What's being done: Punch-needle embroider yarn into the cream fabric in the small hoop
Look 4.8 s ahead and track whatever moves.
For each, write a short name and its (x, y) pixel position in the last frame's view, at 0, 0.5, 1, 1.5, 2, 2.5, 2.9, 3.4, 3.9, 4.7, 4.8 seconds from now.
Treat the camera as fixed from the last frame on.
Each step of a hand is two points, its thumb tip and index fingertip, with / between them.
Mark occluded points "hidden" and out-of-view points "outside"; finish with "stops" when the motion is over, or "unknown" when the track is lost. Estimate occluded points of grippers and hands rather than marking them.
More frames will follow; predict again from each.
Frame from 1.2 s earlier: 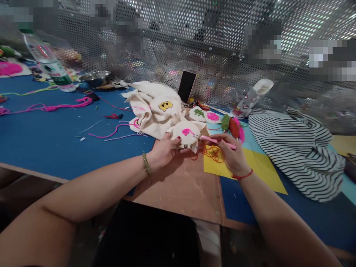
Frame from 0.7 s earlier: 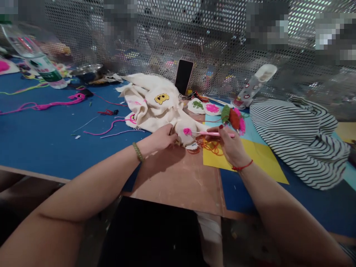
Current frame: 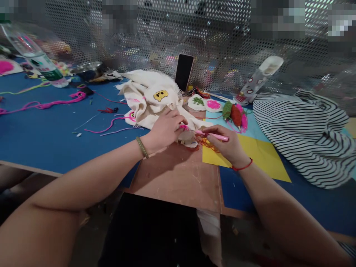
pink punch needle: (212, 136) (214, 133) (213, 134) (213, 134) (210, 137) (195, 142) (197, 140) (202, 135) (216, 128) stops
left hand: (183, 127)/(184, 125) (187, 129)/(188, 127) (186, 125)/(188, 127) (186, 125)/(188, 127) (190, 130)/(191, 129) stops
right hand: (205, 136)/(202, 133) (207, 132)/(205, 131) (206, 134)/(204, 133) (206, 134)/(204, 133) (200, 138)/(197, 134) (194, 140)/(188, 137) (194, 138)/(189, 137) (198, 137)/(193, 133) (212, 128)/(208, 128) (214, 125)/(212, 126) (213, 126)/(212, 125)

